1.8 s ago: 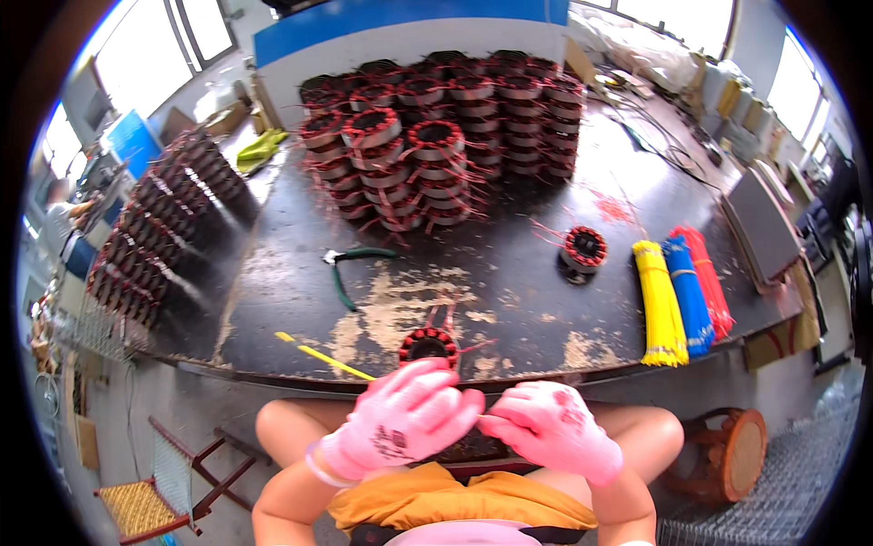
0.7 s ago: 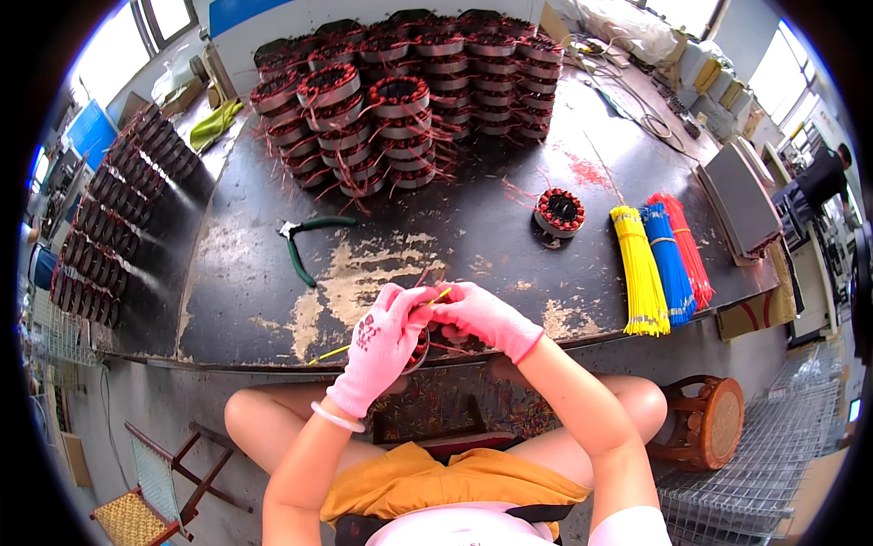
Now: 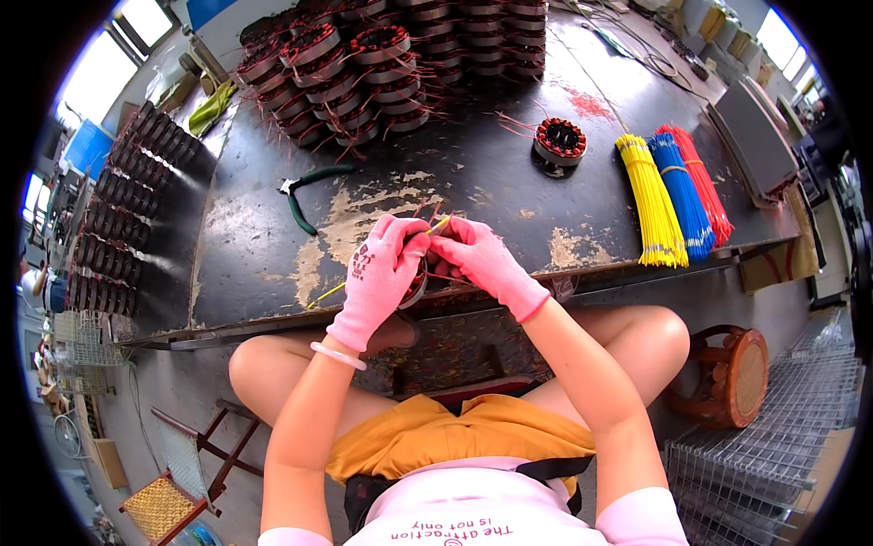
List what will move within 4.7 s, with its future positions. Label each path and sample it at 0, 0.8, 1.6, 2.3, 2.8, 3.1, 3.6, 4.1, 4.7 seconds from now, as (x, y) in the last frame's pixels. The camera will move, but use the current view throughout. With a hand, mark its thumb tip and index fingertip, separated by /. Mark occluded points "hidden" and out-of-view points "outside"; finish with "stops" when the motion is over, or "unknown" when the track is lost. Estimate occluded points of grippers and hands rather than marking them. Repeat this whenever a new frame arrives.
motor stator with red copper windings: (412, 285) (408, 283) (415, 271) (416, 270) (413, 277) (411, 275) (412, 280) (406, 284) (387, 267)
yellow lead wire: (379, 268) (378, 262) (391, 254) (392, 254) (384, 261) (376, 259) (382, 263) (363, 278) (385, 279)
left hand: (419, 241)/(419, 228) (418, 237)/(417, 225) (413, 245)/(421, 226) (411, 247)/(421, 225) (418, 242)/(421, 228) (419, 233)/(419, 220) (421, 246)/(424, 232) (426, 272)/(428, 258) (445, 275)/(445, 261)
right hand: (432, 241)/(429, 246) (433, 236)/(428, 244) (430, 355)/(428, 332) (426, 365)/(419, 346) (451, 357)/(447, 354) (497, 243)/(481, 250) (446, 247)/(439, 243) (458, 268)/(458, 254) (459, 254)/(458, 254)

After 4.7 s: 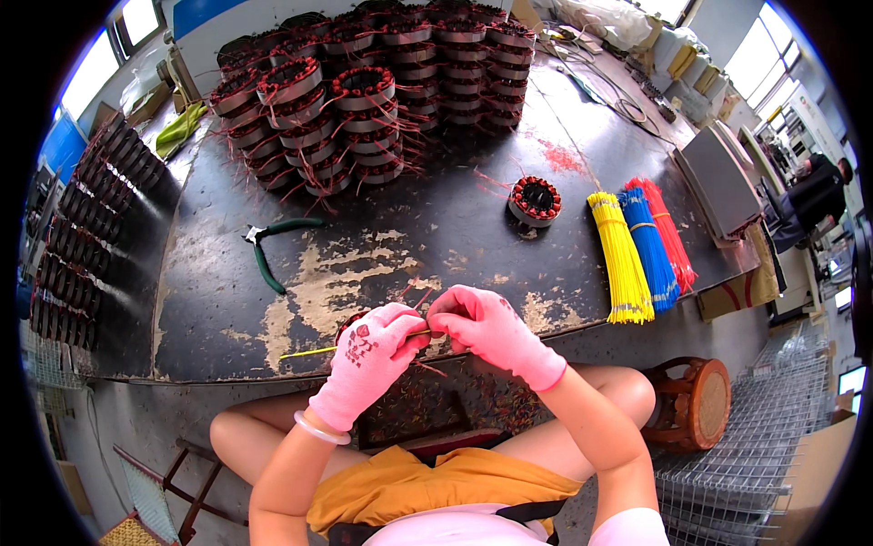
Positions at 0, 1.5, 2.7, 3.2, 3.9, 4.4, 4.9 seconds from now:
left hand: (421, 341)/(421, 327) (421, 341)/(420, 332) (415, 345)/(418, 335) (416, 338)/(416, 331) (416, 343)/(418, 335) (416, 345)/(415, 337) (405, 335)/(403, 329)
right hand: (435, 321)/(432, 318) (438, 337)/(434, 345) (438, 343)/(434, 358) (431, 325)/(432, 341) (442, 348)/(445, 331) (437, 352)/(433, 319) (418, 335)/(430, 331)

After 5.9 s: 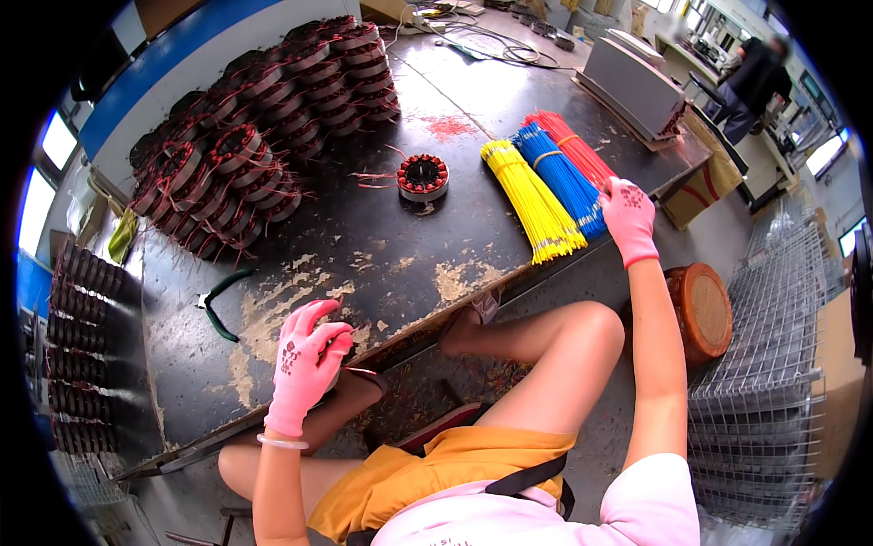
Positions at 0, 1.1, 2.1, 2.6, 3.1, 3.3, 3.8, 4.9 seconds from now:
motor stator with red copper windings: (325, 366) (316, 364) (334, 361) (332, 369) (310, 358) (301, 353) stops
blue lead wire: hidden (283, 350) (303, 343) (289, 363) (286, 359) (290, 362) (304, 355) (304, 357)
left hand: (345, 343)/(343, 329) (302, 340)/(302, 310) (330, 317)/(327, 306) (333, 341)/(334, 332) (343, 342)/(338, 327) (349, 344)/(342, 330) (354, 341)/(350, 331) (351, 341)/(350, 332)
right hand: (598, 193)/(605, 189) (343, 348)/(349, 332) (347, 318)/(343, 315) (358, 338)/(352, 325) (357, 322)/(346, 314) (354, 324)/(346, 317) (373, 335)/(346, 308) (366, 331)/(374, 313)

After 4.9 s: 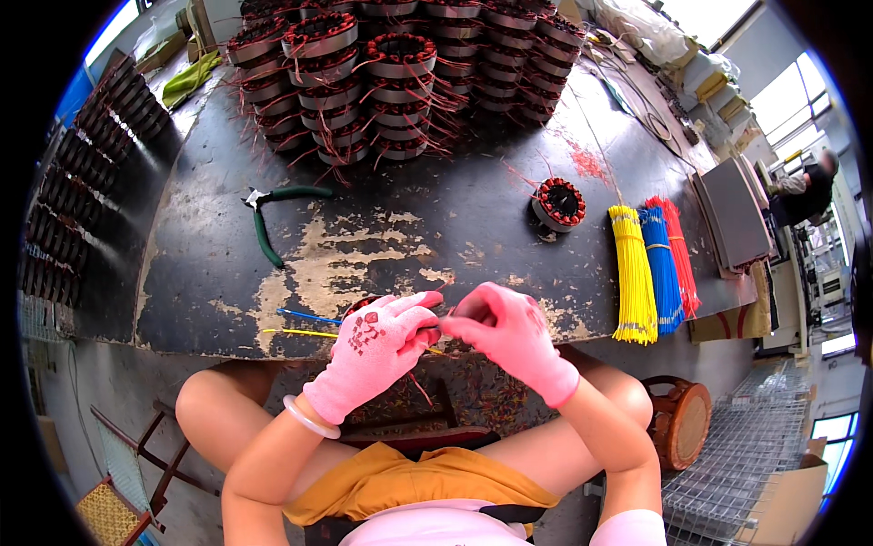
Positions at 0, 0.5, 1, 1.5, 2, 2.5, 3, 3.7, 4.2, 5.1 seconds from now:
motor stator with red copper windings: (367, 319) (368, 321) (368, 321) (370, 321) (373, 318) (372, 319) (393, 337) (380, 339) (386, 343) (391, 339)
yellow lead wire: (342, 336) (344, 337) (345, 335) (347, 335) (349, 333) (346, 335) (363, 333) stops
red lead wire: hidden hidden hidden hidden hidden hidden hidden hidden (683, 285) (679, 317)
left hand: (425, 334)/(429, 324) (424, 337)/(430, 326) (426, 340)/(431, 326) (425, 343)/(431, 332) (426, 344)/(436, 329) (424, 340)/(431, 327) (408, 313)/(423, 288) (387, 312)/(402, 287) (393, 311)/(408, 289) (395, 311)/(410, 289)
right hand: (446, 330)/(459, 313) (451, 333)/(450, 329) (454, 337)/(465, 304) (487, 350)/(492, 355) (446, 336)/(440, 339) (485, 330)/(494, 321) (431, 320)/(451, 329) (680, 301)/(685, 306) (693, 324)/(695, 324) (698, 306)/(691, 305)

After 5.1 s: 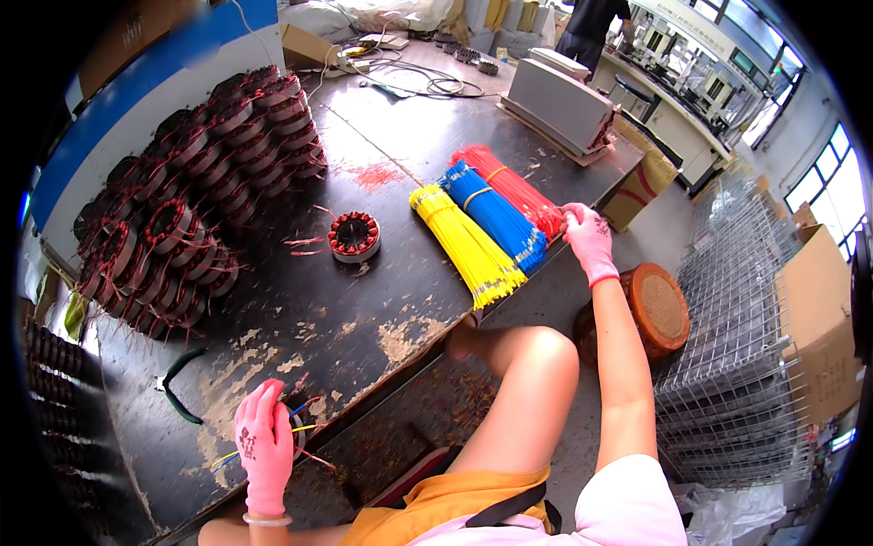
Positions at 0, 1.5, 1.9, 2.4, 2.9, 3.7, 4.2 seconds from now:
red lead wire: (555, 233) (251, 433) (265, 443) (255, 446) (267, 440) (267, 437) (263, 429)
left hand: (279, 410)/(278, 387) (278, 408)/(266, 379) (290, 409)/(287, 398) (293, 408)/(289, 399) (309, 410)/(303, 405) (311, 408)/(305, 402) (312, 405)/(306, 398)
right hand: (564, 210)/(559, 215) (310, 388)/(310, 386) (318, 407)/(308, 400) (304, 391)/(297, 386) (320, 395)/(304, 369) (326, 392)/(308, 384) (327, 398)/(313, 389)

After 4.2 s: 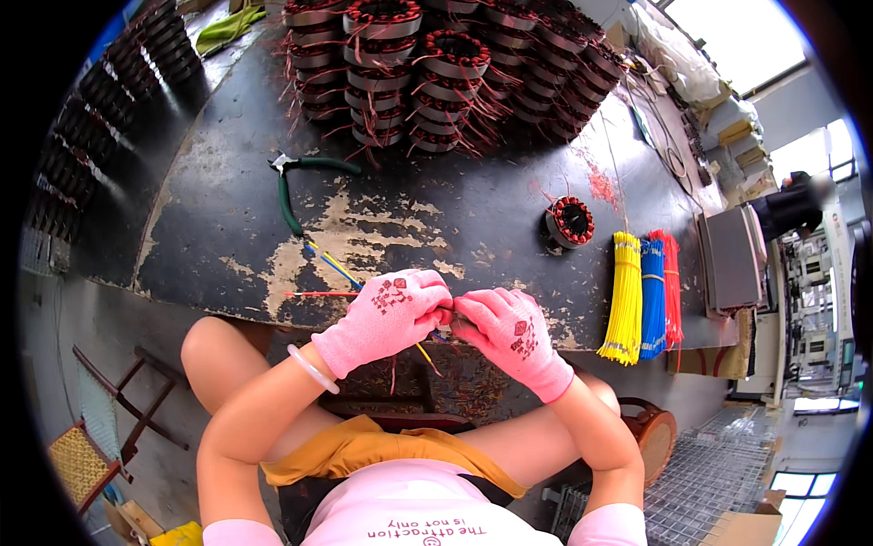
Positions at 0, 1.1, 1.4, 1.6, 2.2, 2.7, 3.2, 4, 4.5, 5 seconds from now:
yellow lead wire: (371, 295) (375, 297) (395, 314) (398, 314) (369, 297) stops
blue lead wire: (370, 292) (376, 294) (396, 310) (400, 311) (371, 293) stops
red lead wire: (371, 296) (376, 296) (390, 312) (392, 314) (371, 297) (372, 299) (369, 299) (371, 297) (369, 296) (366, 302)
left hand: (440, 317)/(440, 307) (440, 321)/(446, 312) (456, 346)/(462, 336) (457, 346)/(461, 338) (436, 318)/(438, 309) (435, 319)/(439, 313) (437, 318)/(440, 315) (436, 314)/(438, 311) (431, 310)/(436, 298) (396, 354)/(429, 280)
right hand: (461, 324)/(460, 308) (459, 314)/(457, 328) (478, 339)/(471, 354) (483, 343)/(477, 352) (451, 324)/(458, 295) (459, 326)/(465, 307) (457, 319)/(466, 303) (472, 313)/(469, 317) (461, 302)/(463, 302) (458, 274)/(461, 279)

